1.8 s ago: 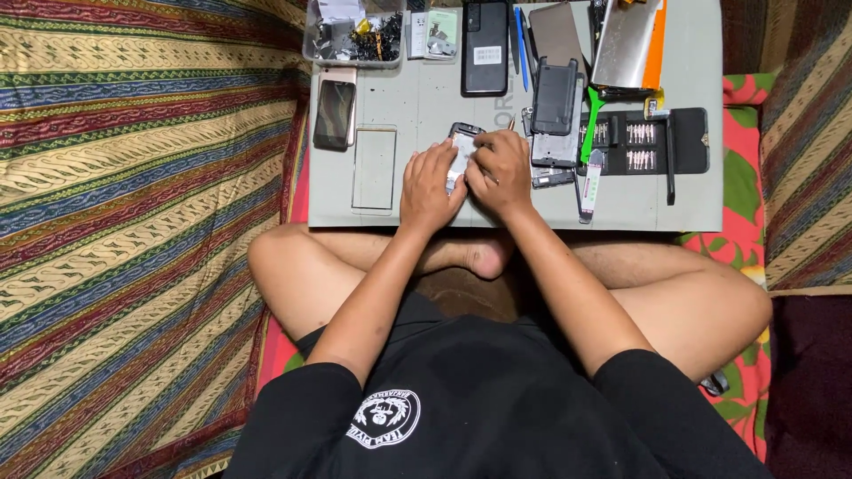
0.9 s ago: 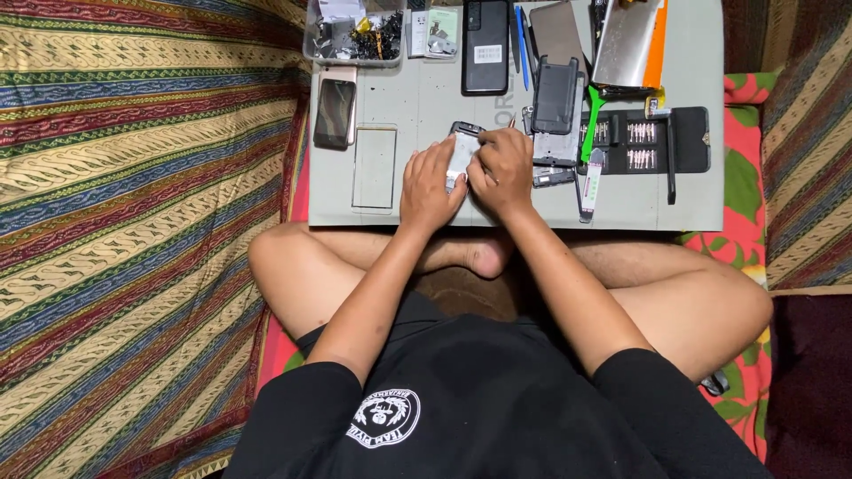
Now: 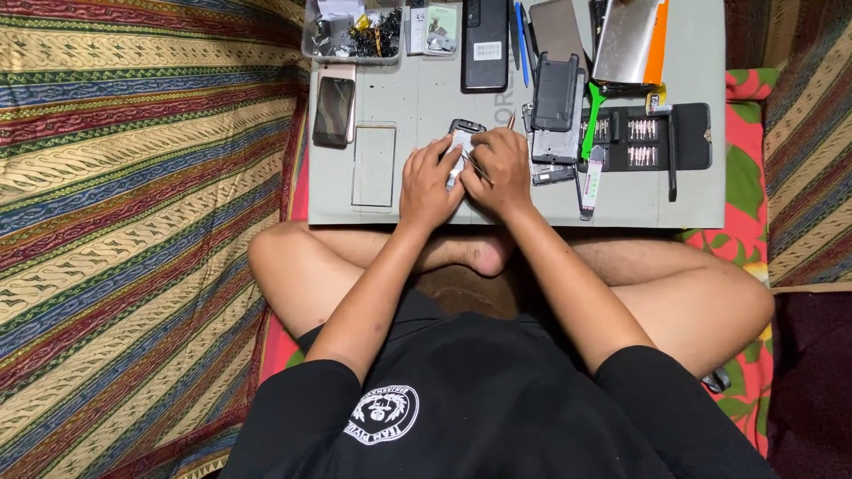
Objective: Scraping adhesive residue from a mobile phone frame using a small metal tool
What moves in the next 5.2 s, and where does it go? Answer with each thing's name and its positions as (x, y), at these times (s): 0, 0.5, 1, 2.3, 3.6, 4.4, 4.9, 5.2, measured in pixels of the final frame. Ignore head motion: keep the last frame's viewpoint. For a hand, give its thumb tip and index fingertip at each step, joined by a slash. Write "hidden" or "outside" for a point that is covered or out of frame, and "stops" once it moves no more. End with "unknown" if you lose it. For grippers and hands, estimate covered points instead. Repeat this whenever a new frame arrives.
right hand: (466, 160)/(474, 159) (464, 161)/(476, 161) (474, 155)/(492, 164) (475, 150)/(482, 147) (476, 154)/(475, 124) (468, 151)/(485, 141) (467, 150)/(484, 135) (472, 152)/(482, 142)

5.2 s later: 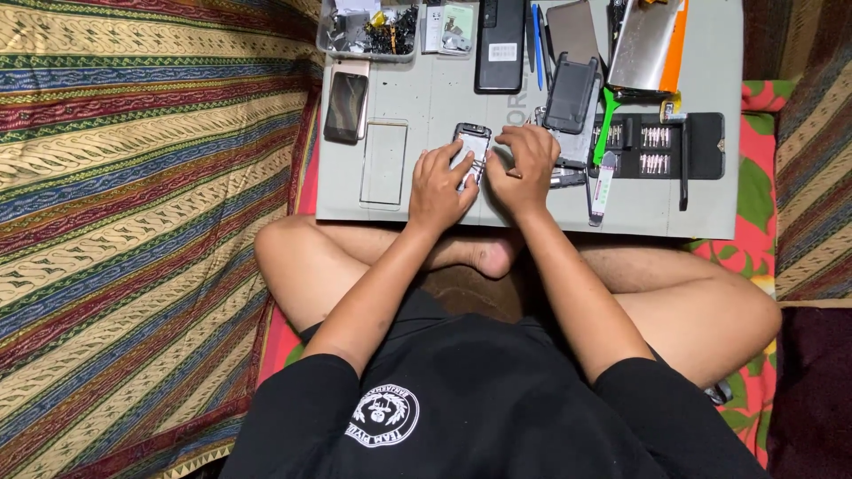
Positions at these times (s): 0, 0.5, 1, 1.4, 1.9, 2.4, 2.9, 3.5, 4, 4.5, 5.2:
black phone frame with silver inner plate: (469, 158) (468, 158) (467, 157) (469, 157) (468, 157) (468, 158) (465, 157) (467, 160) (467, 160) (464, 137) (465, 141)
metal tweezers: (501, 169) (500, 167) (499, 167) (501, 166) (494, 167) (492, 170) (494, 168) (504, 160) (511, 162) (509, 158) (480, 169)
left hand: (472, 176)/(473, 154) (472, 176)/(474, 155) (472, 175)/(476, 156) (472, 176)/(474, 151) (473, 175)/(471, 150) (472, 176)/(474, 149) (471, 176)/(468, 146) (487, 182)/(447, 137) (478, 181)/(449, 145) (470, 150)/(462, 134) (457, 149)/(465, 140)
right hand: (484, 152)/(496, 142) (497, 158)/(489, 146) (494, 158)/(483, 145) (500, 157)/(486, 142) (486, 156)/(484, 142) (474, 163)/(490, 162) (482, 157)/(489, 162) (492, 148)/(497, 151) (499, 147)/(505, 150) (499, 148)/(505, 140) (472, 161)/(474, 151)

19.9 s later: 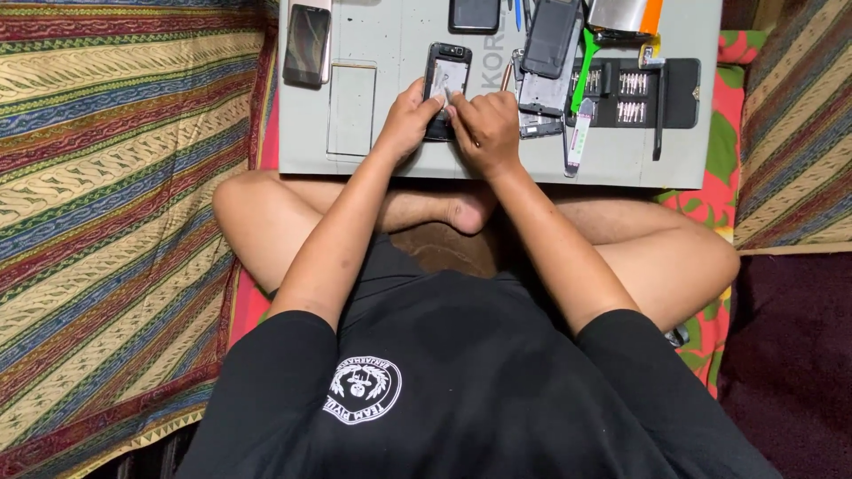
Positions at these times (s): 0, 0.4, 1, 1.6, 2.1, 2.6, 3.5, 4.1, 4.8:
left hand: (438, 102)/(445, 82) (437, 101)/(445, 84) (438, 102)/(445, 82) (436, 97)/(449, 90) (436, 98)/(449, 87) (438, 97)/(451, 87) (434, 89)/(443, 101) (436, 93)/(443, 76) (436, 95)/(441, 83)

